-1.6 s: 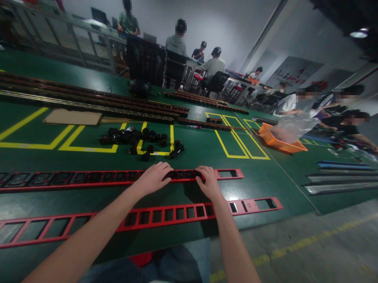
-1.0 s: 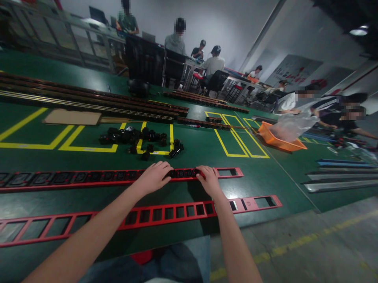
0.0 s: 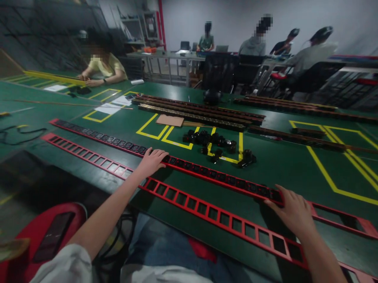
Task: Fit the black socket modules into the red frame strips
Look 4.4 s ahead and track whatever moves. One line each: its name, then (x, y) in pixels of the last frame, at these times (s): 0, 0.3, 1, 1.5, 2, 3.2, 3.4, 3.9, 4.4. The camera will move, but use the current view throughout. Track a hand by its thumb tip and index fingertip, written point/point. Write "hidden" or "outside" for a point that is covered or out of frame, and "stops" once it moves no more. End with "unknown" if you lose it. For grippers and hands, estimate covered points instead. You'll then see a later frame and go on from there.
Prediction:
red frame strip filled with black sockets: (151, 156) (159, 152) (160, 146) (162, 145) (164, 144) stops
red frame strip with open slots: (151, 186) (151, 186) (151, 186) (151, 186) (151, 186) (176, 183) (180, 170) (182, 164) (180, 165)
left hand: (165, 163)/(169, 154) (167, 158)/(172, 149) (169, 154)/(169, 146) (170, 157)/(170, 154) (170, 159)/(174, 153) (173, 190)/(172, 176) (183, 178)/(181, 166) (186, 150)/(186, 147) (188, 138)/(188, 134)
right hand: (268, 196)/(275, 186) (267, 194)/(277, 183) (278, 195)/(282, 186) (284, 192)/(291, 180) (286, 196)/(287, 191) (270, 231)/(274, 214) (273, 210)/(277, 196) (271, 199)/(275, 187) (270, 199)/(275, 188)

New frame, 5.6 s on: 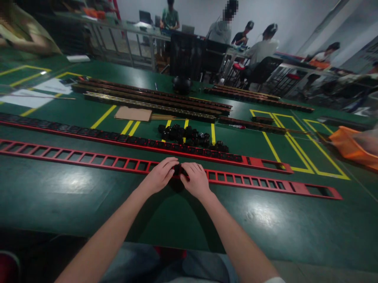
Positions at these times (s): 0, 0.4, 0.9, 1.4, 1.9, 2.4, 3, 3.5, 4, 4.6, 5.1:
left hand: (173, 171)/(180, 162) (174, 174)/(180, 165) (175, 174)/(177, 167) (172, 173)/(175, 164) (177, 174)/(174, 164) (172, 171)/(173, 170) (171, 177)/(175, 172) (174, 174)/(180, 161) (169, 174)/(178, 166) (169, 174)/(179, 164) (171, 172)/(182, 164)

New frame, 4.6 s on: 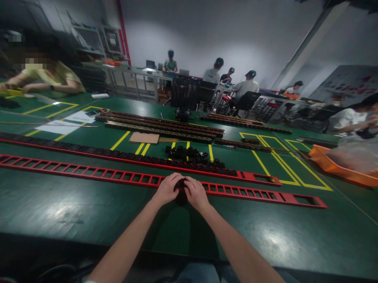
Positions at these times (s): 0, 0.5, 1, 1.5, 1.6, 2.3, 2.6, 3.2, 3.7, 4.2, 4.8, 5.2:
black socket module: hidden hidden hidden hidden hidden (173, 153) (171, 153) (162, 178) (169, 183) (171, 182) stops
left hand: (177, 187)/(186, 179) (178, 186)/(188, 178) (176, 186)/(183, 178) (179, 185)/(183, 180) (179, 186)/(183, 180) (174, 157)/(174, 155) (172, 156)/(171, 153) (161, 181)/(164, 173) (168, 186)/(172, 178) stops
right hand: (187, 187)/(183, 182) (187, 187)/(184, 183) (186, 186)/(183, 181) (185, 186)/(183, 184) (184, 186)/(183, 184) (183, 187)/(182, 185) (184, 187)/(183, 186) (184, 185)/(183, 185) (180, 185)/(180, 183) stops

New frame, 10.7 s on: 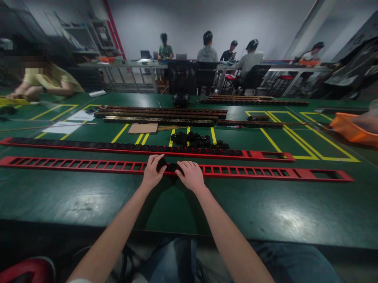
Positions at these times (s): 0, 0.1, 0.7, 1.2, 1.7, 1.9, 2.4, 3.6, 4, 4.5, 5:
left hand: (164, 165)/(164, 155) (166, 166)/(164, 156) (168, 167)/(164, 160) (164, 164)/(163, 155) (159, 169)/(166, 155) (159, 168)/(165, 154) (167, 167)/(169, 159) (169, 169)/(171, 160) (169, 170)/(171, 161) stops

